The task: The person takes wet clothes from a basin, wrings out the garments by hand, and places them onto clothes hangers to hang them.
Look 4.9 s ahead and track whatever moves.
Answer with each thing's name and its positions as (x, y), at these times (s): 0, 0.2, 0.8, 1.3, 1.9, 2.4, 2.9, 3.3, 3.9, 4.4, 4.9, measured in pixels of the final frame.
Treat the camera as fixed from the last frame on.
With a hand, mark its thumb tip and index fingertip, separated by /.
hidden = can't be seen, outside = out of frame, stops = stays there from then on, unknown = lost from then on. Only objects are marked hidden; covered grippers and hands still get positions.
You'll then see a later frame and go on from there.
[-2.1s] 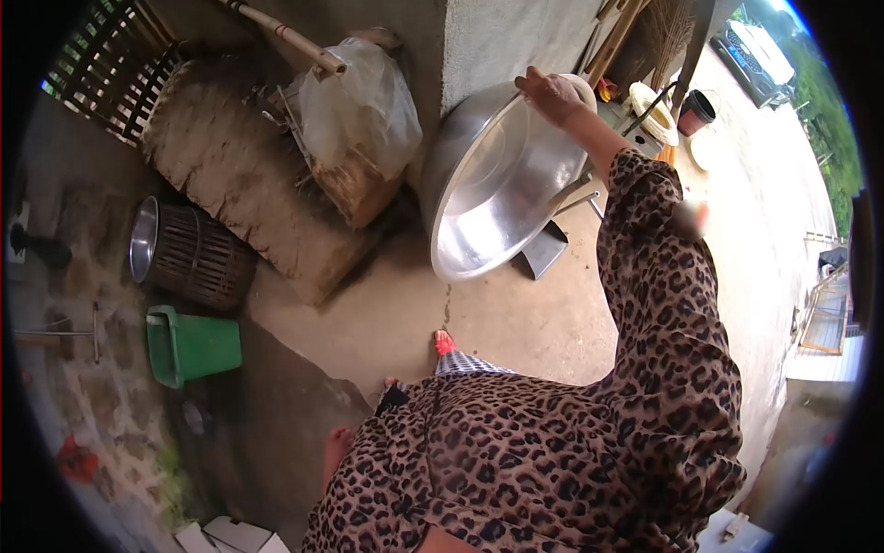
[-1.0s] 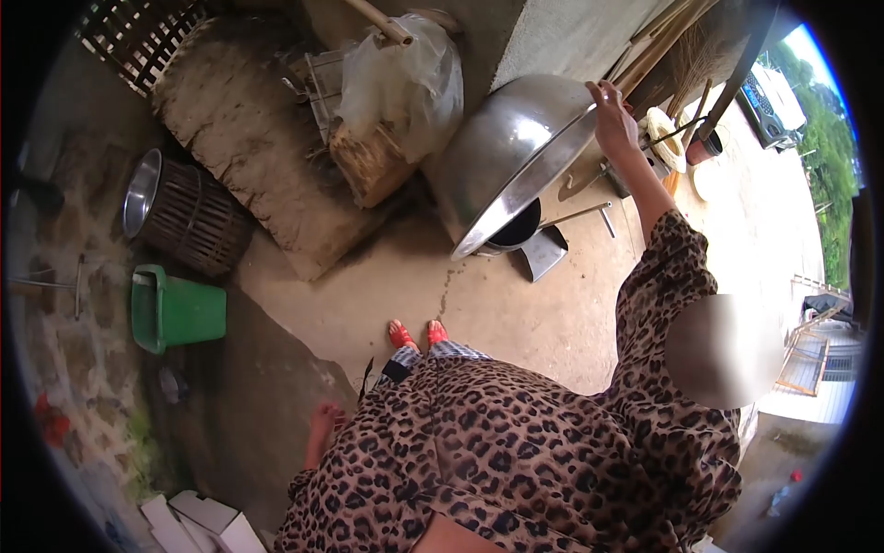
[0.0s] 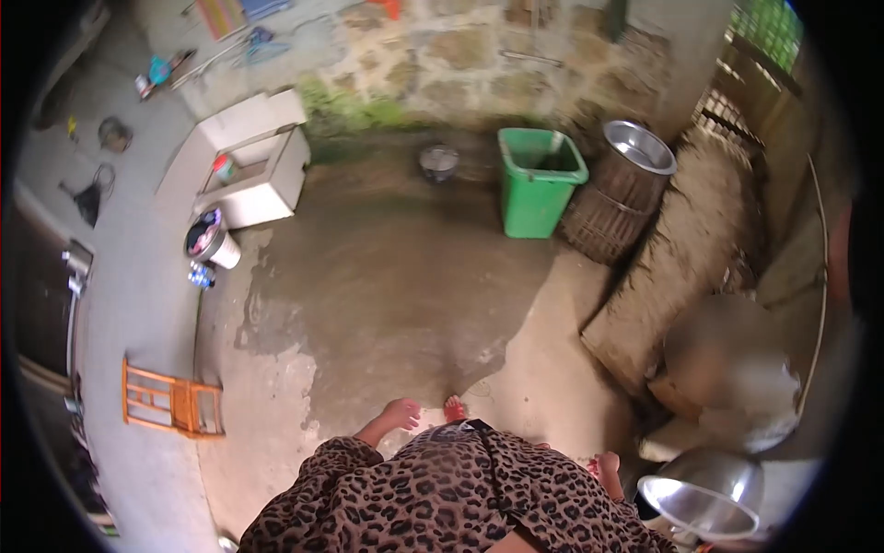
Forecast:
left hand: (417, 409)/(419, 409) (351, 399)/(353, 400) (319, 386)/(323, 392) (286, 335)/(290, 340) (215, 239)/(217, 242) (205, 252)/(206, 254) (182, 251)/(181, 256) (187, 256)/(184, 263) (188, 251)/(186, 256) (188, 236)/(191, 238) (191, 238)/(193, 242)
right hand: (593, 457)/(595, 459) (563, 401)/(565, 403) (441, 264)/(443, 263) (341, 209)/(342, 211) (298, 181)/(299, 182) (239, 171)/(241, 171) (218, 191)/(219, 190) (212, 200)/(213, 198) (216, 204)/(217, 201) (215, 189)/(217, 186) (215, 194)/(219, 189)

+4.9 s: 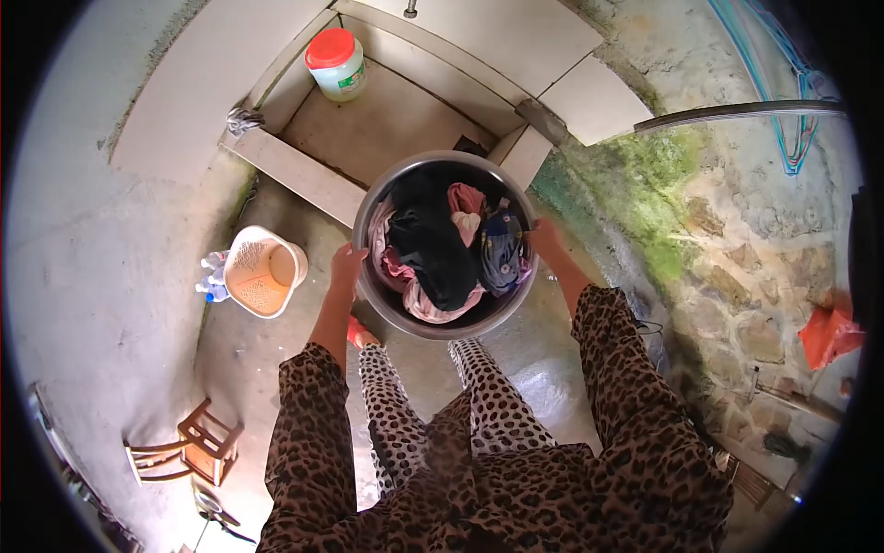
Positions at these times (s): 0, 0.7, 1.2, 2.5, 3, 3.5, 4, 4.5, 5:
metal basin of laundry: (446, 245) (477, 263) stops
black pants: (431, 242) (426, 238) (411, 307) outside outside outside outside outside outside
left hand: (365, 250)/(355, 241) (410, 428)/(404, 419) (400, 514)/(399, 504) unknown
right hand: (526, 234)/(535, 225) (449, 319)/(454, 280) (607, 546)/(576, 524) unknown

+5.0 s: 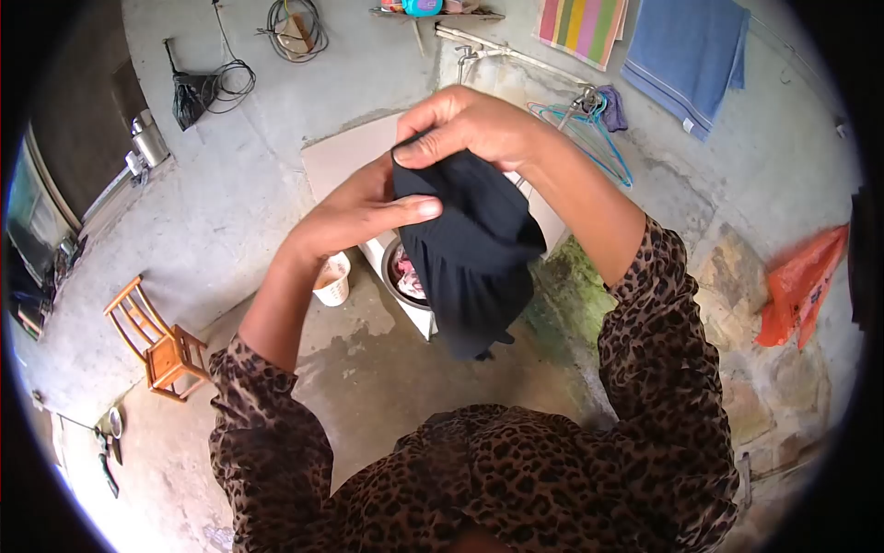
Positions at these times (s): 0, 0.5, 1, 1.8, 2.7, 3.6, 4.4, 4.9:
black pants: (470, 242) (424, 220) (377, 264) (498, 275) (536, 224) (572, 224) (550, 251) (549, 251)
left hand: (443, 201)/(433, 147) (420, 117)/(430, 116) (290, 163)/(299, 160) (399, 248)/(424, 247) (495, 165)/(502, 173) (539, 168)/(539, 179) (512, 199)/(508, 206) (512, 202)/(503, 210)
right hand: (402, 160)/(405, 161) (451, 237)/(435, 223) (501, 208)/(493, 204) (581, 216)/(585, 220) (604, 154)/(609, 146) (619, 138)/(616, 143) (610, 145)/(612, 141) (603, 146)/(607, 143)

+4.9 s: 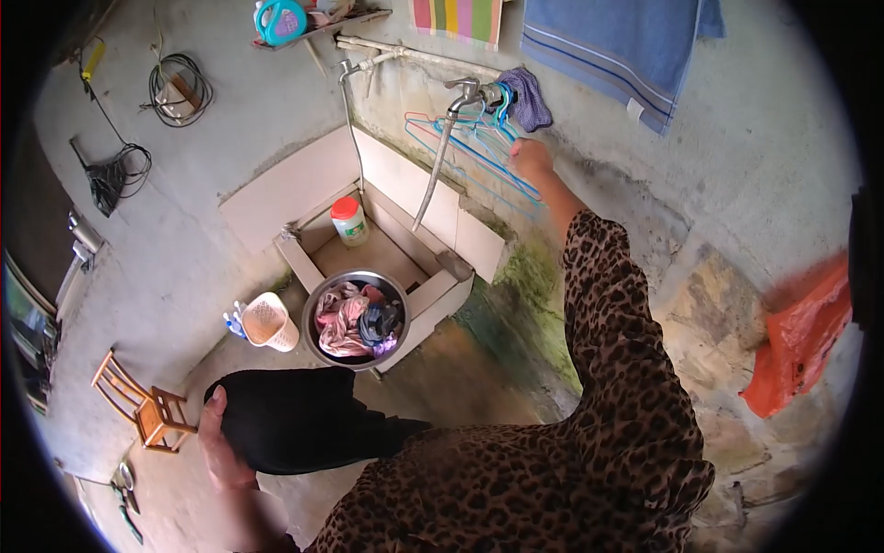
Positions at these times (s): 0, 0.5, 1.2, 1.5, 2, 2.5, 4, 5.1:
black pants: (301, 420) (305, 412) (302, 409) (305, 410) (312, 405) (288, 385) (243, 363) (291, 341)
pink wire hanger: (467, 148) (481, 154) (465, 151) (481, 153) (505, 153) (569, 309) (275, 297) (336, 216)
left hand: (212, 390)/(234, 380) (225, 379)/(248, 372) (230, 378)/(251, 371) (232, 378)/(253, 371) (241, 373)/(262, 365) (235, 347)/(255, 325) (161, 251)/(161, 251) (197, 272)/(218, 264)
right hand: (509, 160)/(516, 154) (513, 157)/(517, 152) (511, 162)/(511, 157) (516, 152)/(516, 151) (538, 153)/(535, 148) (586, 306)/(593, 304) (324, 308)/(312, 300) (319, 264)/(330, 241)

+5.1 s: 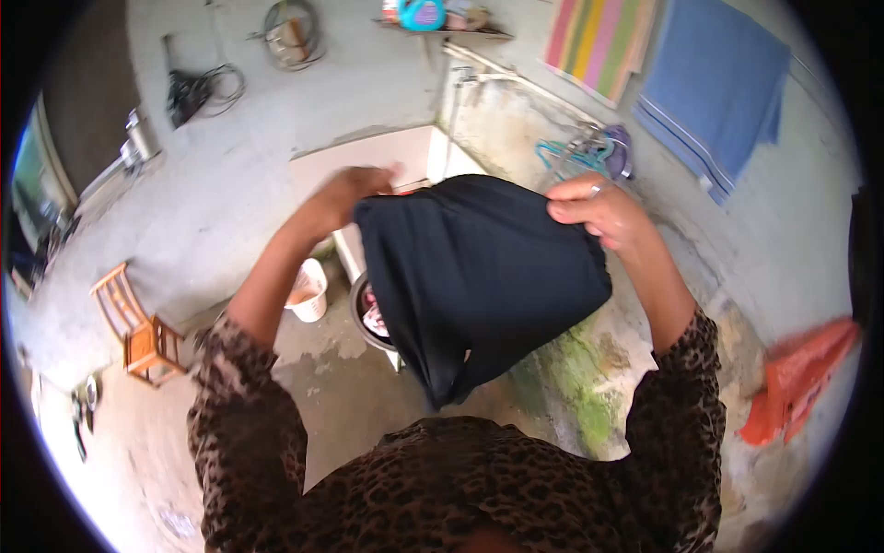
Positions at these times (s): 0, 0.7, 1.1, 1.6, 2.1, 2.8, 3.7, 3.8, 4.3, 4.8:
black pants: (477, 276) (533, 302) (508, 277) (505, 276) (525, 283) (549, 282) (593, 295) (606, 295) (614, 319) (614, 302)
pink wire hanger: (566, 187) (556, 192) (470, 163) (469, 162) (463, 153) (499, 161) (541, 162) (548, 160) (570, 195) (607, 191)
left hand: (384, 190)/(394, 194) (472, 229)/(440, 214) (412, 199)/(387, 200) (418, 205)/(408, 203) (415, 194)/(405, 194) (447, 205)/(433, 204) (506, 209)/(487, 222) (515, 207)/(496, 222) (536, 229)/(515, 235) (566, 212)/(536, 219)
right hand: (552, 214)/(542, 204) (533, 221)/(513, 202) (589, 248)/(582, 237) (609, 267)/(611, 250) (627, 273)/(636, 261) (650, 250)/(646, 255) (684, 241)/(672, 247) (694, 240)/(680, 243) (687, 267)/(676, 270) (691, 237)/(683, 221)

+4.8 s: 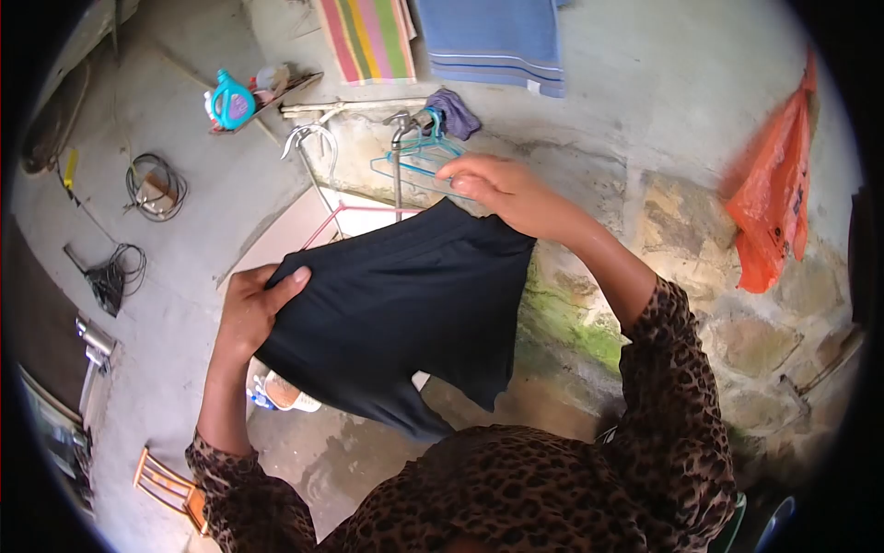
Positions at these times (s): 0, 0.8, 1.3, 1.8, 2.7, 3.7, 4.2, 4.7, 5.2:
black pants: (403, 307) (505, 218) (624, 165) (622, 124) (609, 138) (621, 137) (620, 168) stops
pink wire hanger: (345, 216) (543, 50) outside outside outside hidden hidden hidden hidden
left hand: (304, 269)/(302, 282) (350, 191)/(357, 169) (494, 259)/(494, 249) (504, 213)/(505, 203) (504, 247)/(504, 240) (452, 368)/(454, 371) (415, 433)/(417, 436) (419, 447)/(422, 448) (377, 431)/(369, 429)
right hand: (457, 189)/(450, 176) (616, 94)/(629, 107) (726, 18)/(734, 32) outside/(705, 8) (680, 21)/(686, 17) (706, 32)/(714, 18) (679, 246)/(683, 238) (666, 330)/(665, 327) (491, 398)/(492, 396)

